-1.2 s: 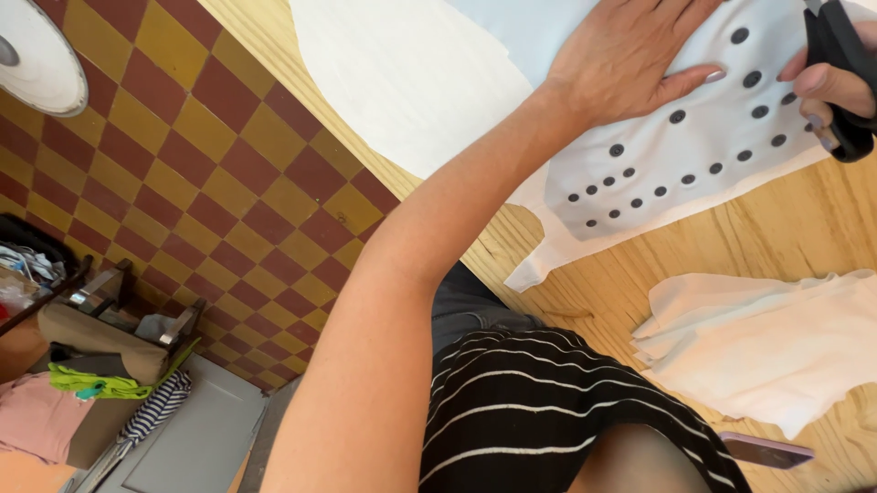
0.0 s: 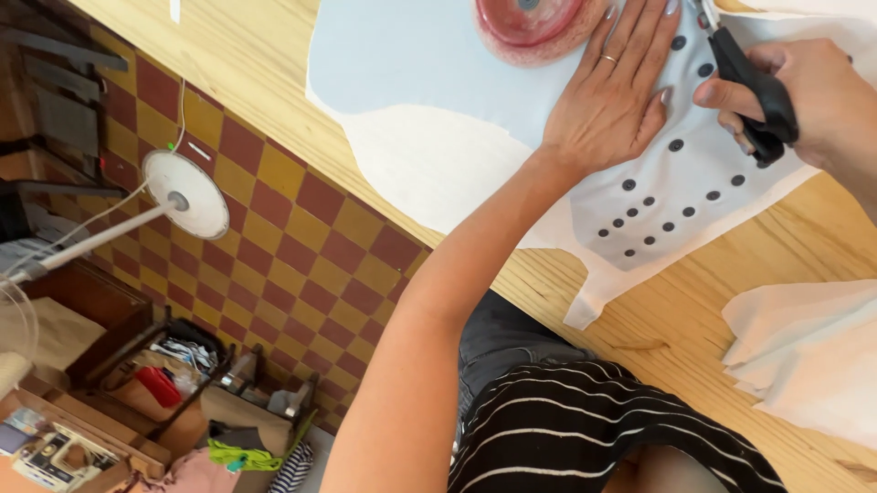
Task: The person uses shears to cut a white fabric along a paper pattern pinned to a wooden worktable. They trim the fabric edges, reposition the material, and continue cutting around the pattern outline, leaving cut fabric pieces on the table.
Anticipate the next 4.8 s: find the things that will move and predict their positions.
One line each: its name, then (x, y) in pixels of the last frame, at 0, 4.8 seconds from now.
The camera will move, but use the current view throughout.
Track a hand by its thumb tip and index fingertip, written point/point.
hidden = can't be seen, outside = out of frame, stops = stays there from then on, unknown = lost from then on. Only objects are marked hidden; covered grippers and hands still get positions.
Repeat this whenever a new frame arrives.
black-handled shears: (725, 48) outside
right hand: (689, 93)/(736, 99) (609, 35)/(643, 50)

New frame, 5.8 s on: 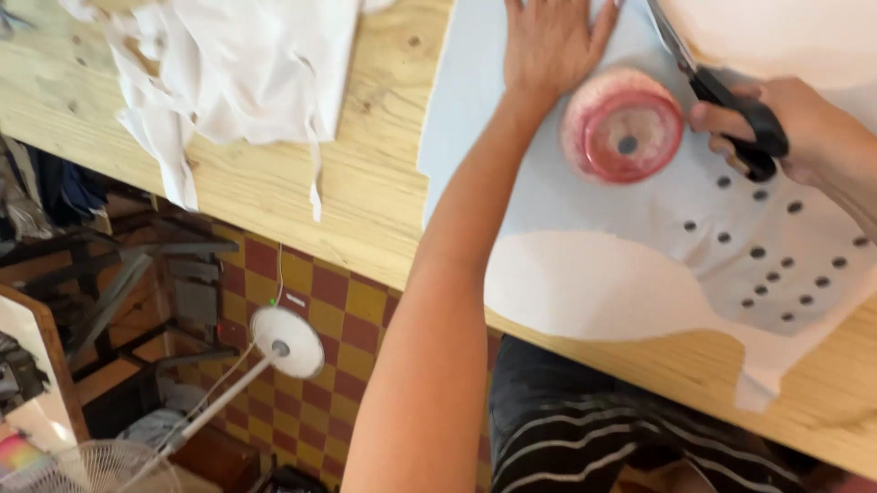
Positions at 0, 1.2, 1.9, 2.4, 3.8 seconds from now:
black-handled shears: (699, 79) (697, 60) (684, 50) (681, 54) (678, 36)
right hand: (686, 109)/(704, 125) (683, 91)/(701, 109) (661, 83)/(702, 116) (660, 87)/(695, 124) (656, 71)/(696, 108)

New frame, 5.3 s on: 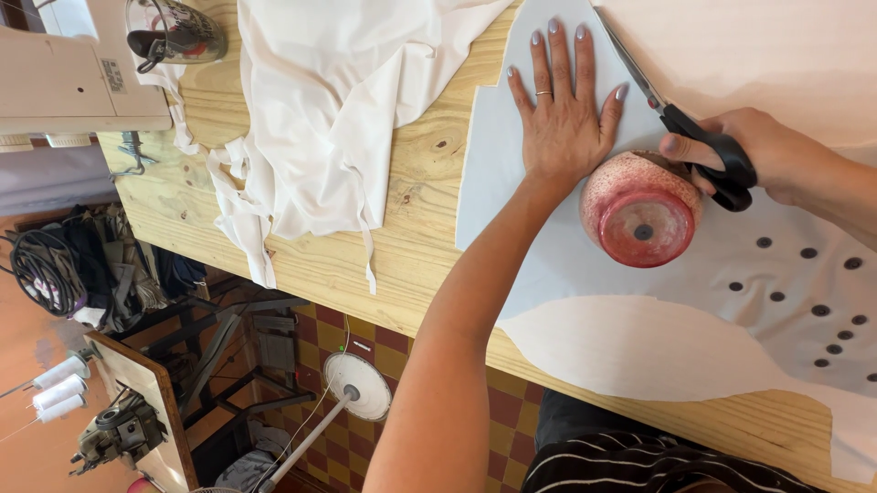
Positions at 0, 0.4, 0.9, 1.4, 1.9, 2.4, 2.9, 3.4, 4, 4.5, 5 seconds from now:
black-handled shears: (670, 115) (667, 109) (661, 105) (658, 100) (658, 98) (659, 96) (679, 85) (685, 74) (691, 66) (694, 46) (677, 27)
left hand: (623, 90)/(582, 32) (623, 91)/(582, 33) (624, 91)/(582, 33) (625, 90)/(583, 32) (625, 90)/(583, 32) (625, 90)/(583, 32) (619, 83)/(580, 26) (606, 69)/(574, 12) stops
right hand: (655, 144)/(703, 178) (652, 139)/(690, 168) (644, 137)/(690, 163) (643, 131)/(680, 156) (638, 133)/(674, 157) (636, 130)/(683, 156) (664, 114)/(700, 138) (672, 107)/(703, 128) (688, 101)/(678, 95) (690, 82)/(679, 71) (670, 60)/(698, 64)

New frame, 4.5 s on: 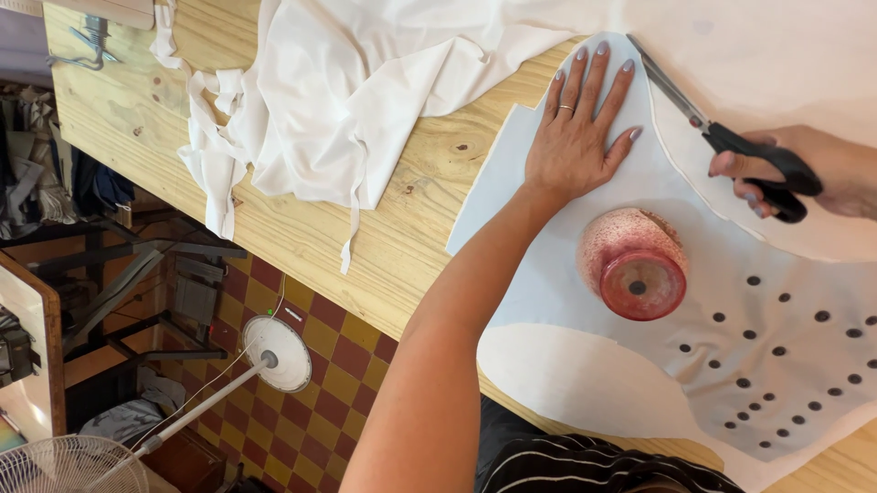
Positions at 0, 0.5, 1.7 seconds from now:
black-handled shears: (717, 134) (708, 112) (750, 60)
right hand: (706, 165)/(695, 151) (695, 140)/(714, 150) (768, 103)/(780, 96)

